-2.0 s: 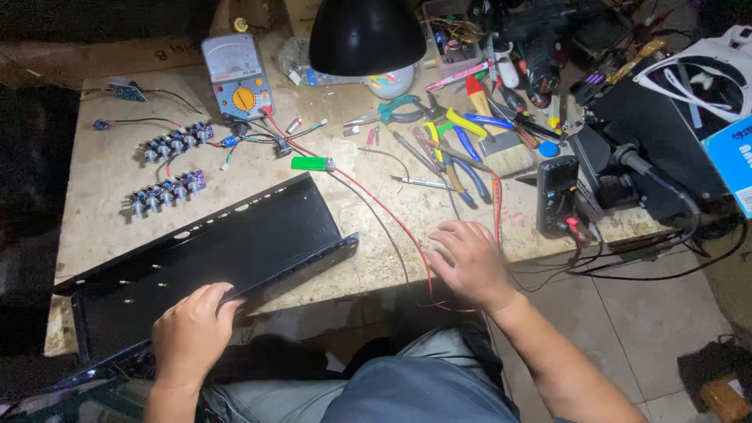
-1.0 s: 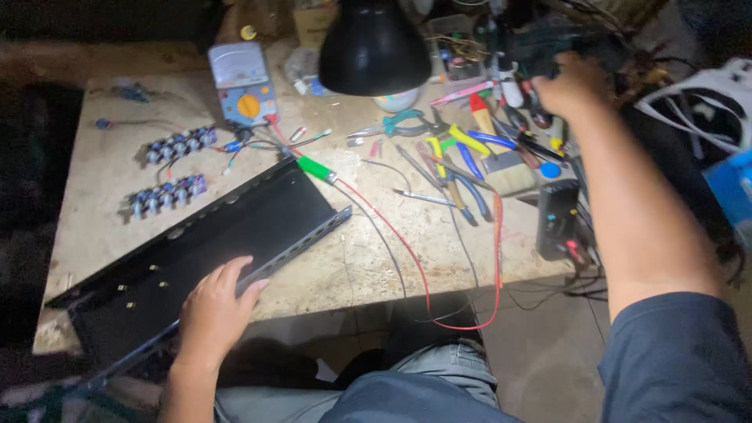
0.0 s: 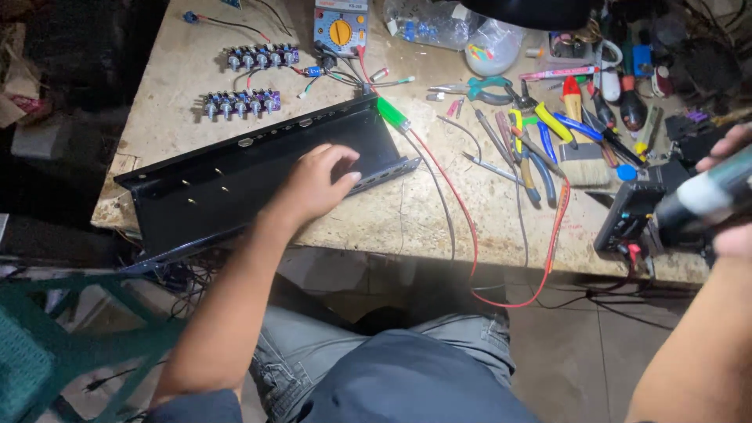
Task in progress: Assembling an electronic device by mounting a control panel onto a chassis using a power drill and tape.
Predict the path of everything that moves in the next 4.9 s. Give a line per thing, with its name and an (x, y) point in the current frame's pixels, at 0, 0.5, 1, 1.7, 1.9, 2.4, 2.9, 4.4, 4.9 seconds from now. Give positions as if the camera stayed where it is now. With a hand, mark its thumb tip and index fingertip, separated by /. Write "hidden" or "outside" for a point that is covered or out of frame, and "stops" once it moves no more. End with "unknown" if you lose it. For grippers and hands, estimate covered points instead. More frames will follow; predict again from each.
blue control panel strip: (288, 214) (267, 224) stops
teal cordless drill: (569, 228) (500, 328) (464, 284) (455, 277) (456, 278) (457, 277) (459, 277) (470, 285) (483, 294)
left hand: (353, 177)/(355, 161) (384, 178)/(404, 164) (408, 184)/(411, 157) (407, 181)/(412, 159) (407, 180)/(412, 158) (401, 173)/(414, 157) (401, 159)/(410, 152) (380, 140)/(392, 144) (402, 179)/(421, 173)

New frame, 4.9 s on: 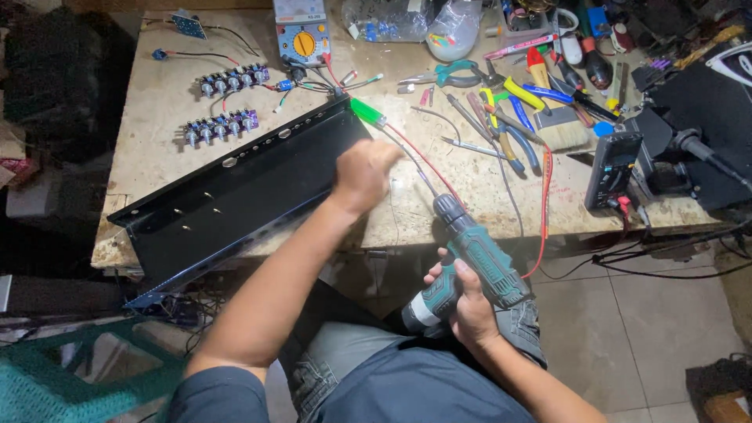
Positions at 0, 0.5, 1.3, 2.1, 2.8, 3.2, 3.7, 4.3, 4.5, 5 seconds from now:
blue control panel strip: (261, 235) (255, 238) (253, 237) (253, 237) (249, 238) (250, 239) (249, 240) (249, 237) (250, 237) (324, 193)
teal cordless drill: (477, 261) (453, 251) (449, 247) (450, 247) (451, 248) (451, 246) (447, 243) (448, 240) (448, 241) (470, 249)
left hand: (384, 170)/(401, 160) (363, 173)/(384, 156) (375, 172)/(383, 150) (372, 172)/(384, 152) (369, 172)/(384, 156) (369, 173)/(385, 155) (371, 168)/(385, 151) (372, 168)/(384, 149) (371, 168)/(383, 150) (385, 144)/(380, 149)
right hand: (460, 262)/(441, 253) (440, 252)/(419, 247) (437, 248)/(415, 243) (433, 246)/(416, 245) (433, 246)/(418, 249) (435, 244)/(417, 247) (440, 238)/(417, 244) (438, 233)/(418, 239) (438, 233)/(418, 239) (452, 243)/(433, 243)

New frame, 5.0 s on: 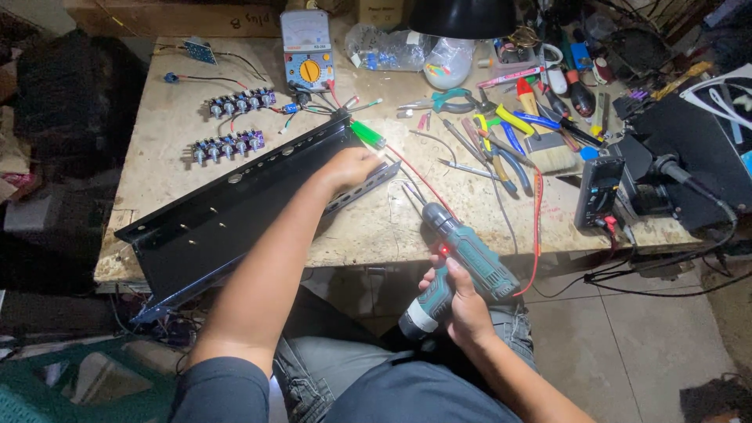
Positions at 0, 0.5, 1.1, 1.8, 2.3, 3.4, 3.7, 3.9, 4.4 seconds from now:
black metal chassis: (244, 209) (240, 211) (253, 201) (253, 201) (273, 198) (287, 194) stops
blue control panel strip: (329, 207) (321, 213) (269, 237) (269, 237) (291, 231) (324, 211) (327, 208) (328, 207) (335, 202)
teal cordless drill: (468, 262) (471, 267) (497, 268) (477, 283) (433, 323) (329, 358) (330, 357) (332, 356) (321, 361)
left hand: (386, 162)/(380, 166) (366, 174)/(378, 169) (389, 173)/(392, 169) (193, 280)/(154, 266) (217, 275)/(212, 269) (247, 294)/(234, 269) (247, 295)/(234, 268) (246, 296)/(233, 270) (234, 296)/(233, 264)
right hand: (450, 257)/(432, 257) (451, 269)/(436, 267) (474, 268)/(460, 262) (454, 294)/(449, 285) (408, 330)/(396, 342) (330, 376)/(332, 336) (332, 375)/(333, 336) (334, 373)/(334, 334) (323, 374)/(321, 340)

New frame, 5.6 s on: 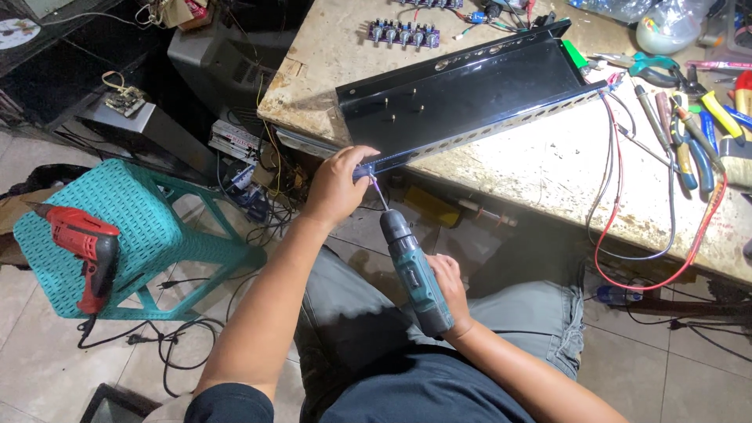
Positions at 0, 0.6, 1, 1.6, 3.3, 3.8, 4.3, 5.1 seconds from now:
black metal chassis: (458, 95) (440, 116) (440, 116) (440, 116) (440, 116) (452, 91) stops
teal cordless drill: (416, 276) (436, 281) (568, 314) (624, 359) (513, 319) (421, 274) (410, 267) (401, 267)
left hand: (366, 180)/(377, 154) (363, 187)/(359, 137) (261, 236)/(230, 218) (408, 313)/(409, 307) (391, 177)/(391, 159) (371, 163)/(365, 145) (370, 163)/(372, 145) (370, 163)/(364, 147)
right hand: (411, 291)/(420, 257) (432, 290)/(442, 267) (532, 318)/(534, 307) (584, 343)/(589, 329) (520, 352)/(528, 336) (406, 286)/(421, 260) (408, 270)/(413, 247) (410, 271)/(411, 249)

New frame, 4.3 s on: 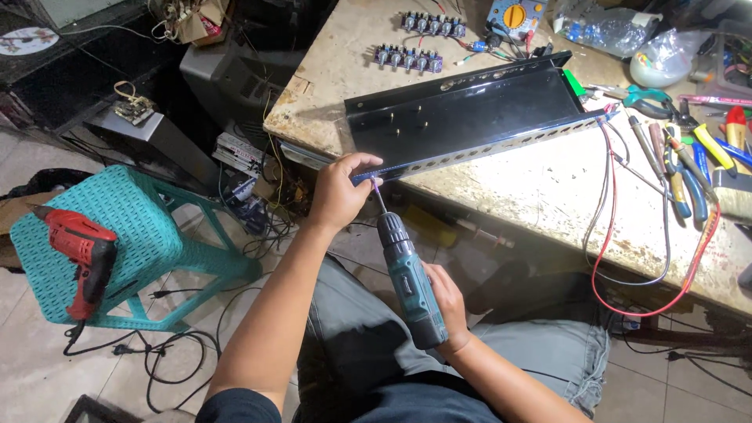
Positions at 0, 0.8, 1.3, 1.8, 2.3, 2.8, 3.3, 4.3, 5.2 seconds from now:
teal cordless drill: (412, 284) (404, 284) (405, 284) (408, 284) (476, 296) (647, 221) (639, 215) (659, 231) (659, 231)
left hand: (377, 180)/(380, 162) (377, 180)/(373, 163) (372, 178)/(375, 179) (376, 176)/(377, 179) (382, 175)/(378, 178) (386, 177)/(377, 182) (381, 179)/(366, 173) stops
right hand: (410, 287)/(417, 264) (412, 289)/(414, 266) (413, 286)/(415, 265) (410, 288)/(417, 263) (485, 295)/(482, 275) (666, 250)/(678, 200) (644, 253)/(670, 209) (373, 185)/(380, 181) (390, 193)/(395, 193)

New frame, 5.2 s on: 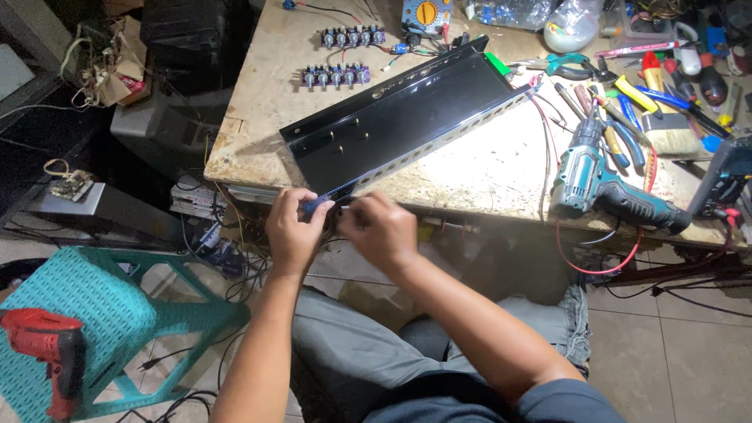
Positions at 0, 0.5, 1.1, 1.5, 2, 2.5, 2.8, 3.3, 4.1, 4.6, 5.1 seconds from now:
blue control panel strip: (423, 147) (430, 159) (424, 164) (427, 162) (347, 62) (373, 70) stops
left hand: (330, 202)/(312, 199) (325, 215)/(325, 221) (322, 222)/(325, 230) (322, 222)/(326, 233) (250, 91)/(243, 86) (267, 108)/(263, 106) (250, 119)/(236, 110) (286, 269)/(280, 272) (291, 277)/(283, 278) stops
right hand: (346, 212)/(350, 211) (530, 153)/(534, 166) (516, 136)/(509, 112) (524, 124)/(520, 136) (445, 5)/(442, 4) (339, 177)/(328, 179) (326, 205)/(317, 201) (325, 187)/(324, 187) (334, 190)/(325, 192) (329, 195)/(329, 194) (333, 187)/(327, 186)

